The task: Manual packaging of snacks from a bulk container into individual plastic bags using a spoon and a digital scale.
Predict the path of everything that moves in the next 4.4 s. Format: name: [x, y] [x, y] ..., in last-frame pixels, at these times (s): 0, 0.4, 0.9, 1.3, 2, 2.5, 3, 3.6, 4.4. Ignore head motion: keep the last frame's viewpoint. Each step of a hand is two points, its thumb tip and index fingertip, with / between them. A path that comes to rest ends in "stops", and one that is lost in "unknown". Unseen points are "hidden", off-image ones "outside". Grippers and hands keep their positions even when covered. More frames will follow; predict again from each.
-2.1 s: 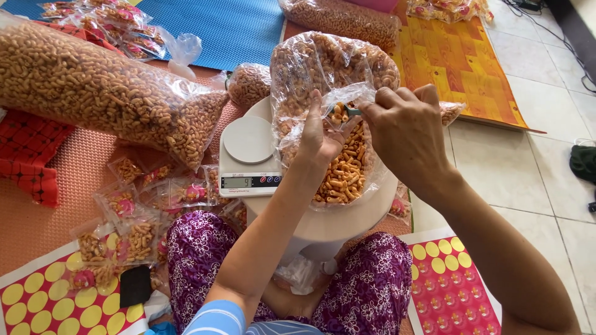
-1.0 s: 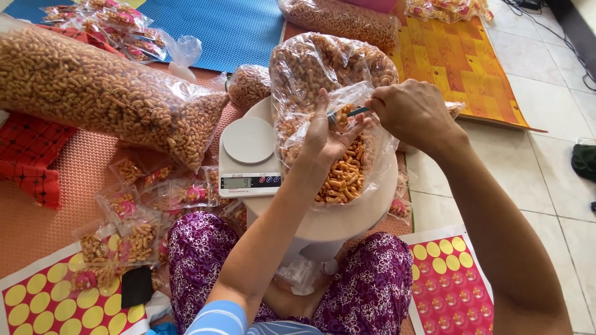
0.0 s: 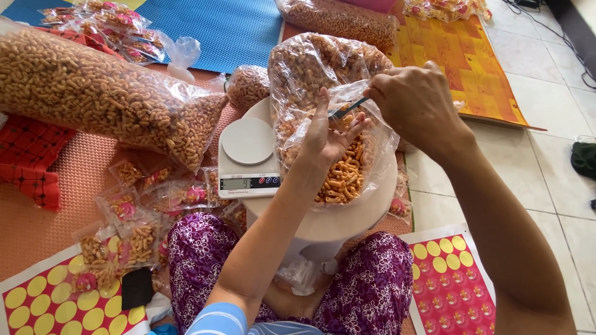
teal plastic spoon: [356, 105] [360, 109] [368, 109] [369, 110] [357, 166] stops
small clear bag with pink sticker: [343, 119] [343, 114] [340, 112] [337, 110] [331, 134] [337, 137] [340, 139] [334, 131] [329, 129]
left hand: [320, 92]/[343, 104] [317, 91]/[338, 102] [311, 91]/[342, 106] [307, 90]/[339, 104] [310, 110]/[337, 129] [311, 111]/[350, 142] [351, 162]/[345, 130] [346, 168]/[348, 141] [341, 154]/[347, 150]
right hand: [365, 87]/[387, 105] [375, 91]/[393, 105] [392, 84]/[406, 94] [400, 92]/[405, 96] [354, 159]/[361, 138] [351, 150]/[349, 148] [355, 154]/[354, 151] [355, 149]/[350, 151] [353, 149]/[349, 149]

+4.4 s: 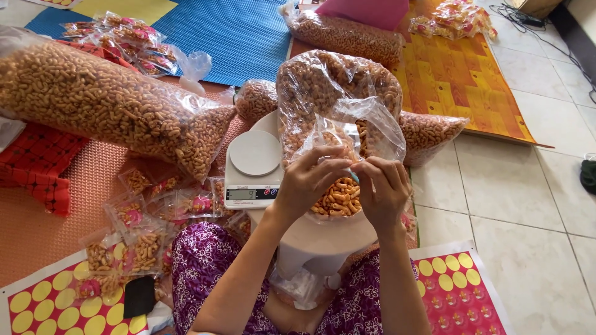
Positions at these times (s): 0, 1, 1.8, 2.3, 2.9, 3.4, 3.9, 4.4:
small clear bag with pink sticker: [333, 143] [327, 148] [343, 143] [347, 146] [351, 148] [345, 143] stops
left hand: [344, 169]/[350, 164] [345, 168]/[351, 169] [341, 170]/[311, 134] [349, 177]/[344, 175] [347, 164]/[343, 174] [347, 173]/[341, 168] [348, 164]/[337, 153] [343, 171]/[332, 146]
right hand: [357, 163]/[353, 164] [359, 170]/[358, 168] [363, 181]/[370, 163] [361, 177]/[354, 184] [361, 177]/[354, 188] [362, 180]/[354, 187] [357, 175]/[354, 182] [359, 173]/[355, 180]

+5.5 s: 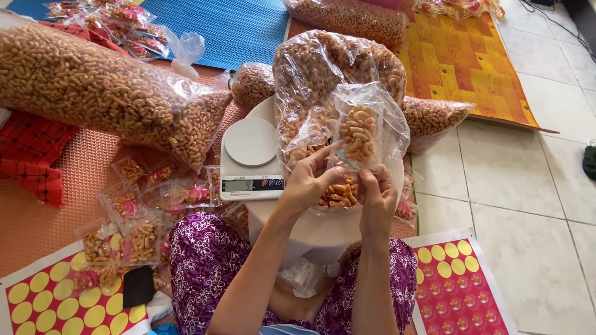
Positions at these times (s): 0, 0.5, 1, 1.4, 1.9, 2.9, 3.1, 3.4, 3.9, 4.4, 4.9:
small clear bag with pink sticker: [359, 135] [359, 133] [356, 129] [355, 129] [354, 127] [348, 132] [347, 131] [348, 129] [347, 130] [345, 134] [351, 136]
left hand: [346, 169]/[342, 141] [346, 171]/[340, 141] [345, 171]/[338, 141] [345, 172]/[338, 143] [343, 170]/[335, 141] [342, 175]/[331, 146] [339, 174]/[330, 146] [338, 173]/[331, 147] [331, 172]/[327, 143] [328, 173]/[326, 144] [335, 175]/[329, 149]
right hand: [366, 171]/[363, 175] [366, 171]/[363, 172] [350, 167]/[351, 169] [349, 169]/[351, 170] [351, 167]/[350, 169] [358, 169]/[369, 164] [367, 167]/[369, 165] [347, 168]/[363, 160] [357, 166]/[367, 162] [368, 172]/[363, 170] [346, 170]/[371, 160]

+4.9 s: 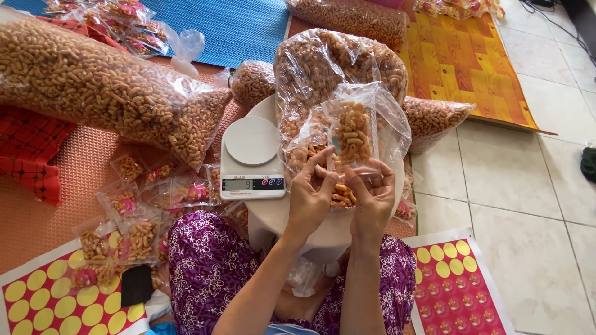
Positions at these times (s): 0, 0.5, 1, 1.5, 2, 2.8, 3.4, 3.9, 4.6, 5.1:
small clear bag with pink sticker: [353, 135] [357, 134] [352, 138] [337, 154] [231, 173] [254, 131] [253, 134] [253, 134] [253, 134] [258, 131]
left hand: [337, 175]/[332, 149] [331, 174]/[332, 152] [332, 175]/[330, 154] [306, 184]/[319, 166] [203, 190]/[215, 144] [282, 151]/[265, 131] [308, 280]/[315, 296] [315, 288]/[316, 298] stops
right hand: [348, 170]/[373, 160] [370, 174]/[373, 164] [364, 179]/[375, 156] [336, 189]/[323, 177] [269, 255]/[256, 247] [321, 266]/[313, 258] [294, 210]/[288, 201] [282, 160]/[275, 145] [271, 159]/[276, 149] [284, 160]/[284, 137]

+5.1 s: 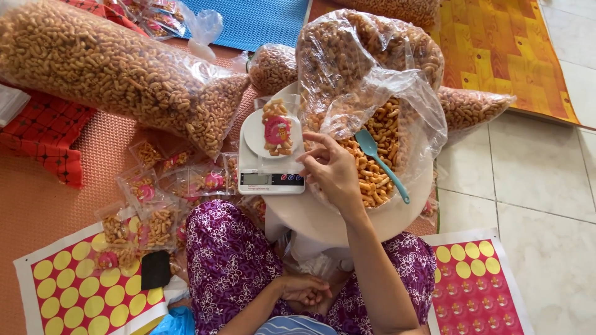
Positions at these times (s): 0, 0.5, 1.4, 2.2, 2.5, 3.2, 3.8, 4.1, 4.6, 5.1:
small clear bag with pink sticker: [277, 128] [519, 177] hidden hidden hidden hidden hidden hidden hidden hidden
small clear bag with pink sticker: hidden hidden hidden [363, 254] [380, 216] [386, 139] [367, 164] [366, 169] [365, 180] [364, 180]
left hand: [327, 287]/[328, 298] [327, 290]/[331, 293] [337, 262]/[343, 252] [369, 245]/[373, 232] [352, 208]/[354, 174] [377, 173]/[378, 176] [360, 177]/[363, 136] [364, 173]/[353, 144] [346, 153]/[364, 157] [362, 153]/[389, 162]
right hand: [304, 161]/[305, 135] [502, 212]/[520, 200] [417, 215]/[421, 206] [393, 278]/[372, 224] [421, 204]/[440, 174] [400, 183]/[407, 165] [377, 202]/[384, 180] [385, 209]/[372, 200] [398, 204]/[394, 202] [381, 222]/[380, 219]

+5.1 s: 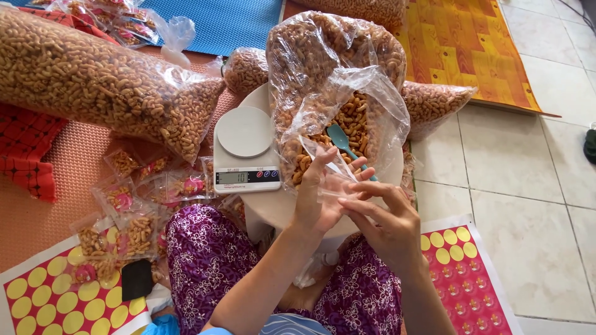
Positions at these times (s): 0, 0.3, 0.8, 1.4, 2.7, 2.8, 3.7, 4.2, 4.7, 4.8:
small clear bag with pink sticker: [330, 167] [331, 170] [337, 173] [333, 171] [339, 160] [340, 160] [334, 139] [341, 144] [325, 132] [318, 129]
left hand: [326, 142]/[356, 152] [333, 149]/[344, 152] [341, 154]/[353, 157] [341, 153]/[352, 159] [349, 139]/[323, 150] [349, 140]/[326, 150] [342, 127]/[361, 127] [345, 133]/[353, 136] [328, 120]/[332, 126] [319, 115]/[324, 122]
right hand: [345, 205]/[343, 201] [347, 209]/[347, 204] [349, 217]/[349, 207] [356, 202]/[351, 196] [368, 175]/[365, 174] [369, 176]/[365, 179] [345, 178]/[341, 164] [352, 188]/[341, 159] [382, 162]/[378, 153] [376, 165]/[373, 161]

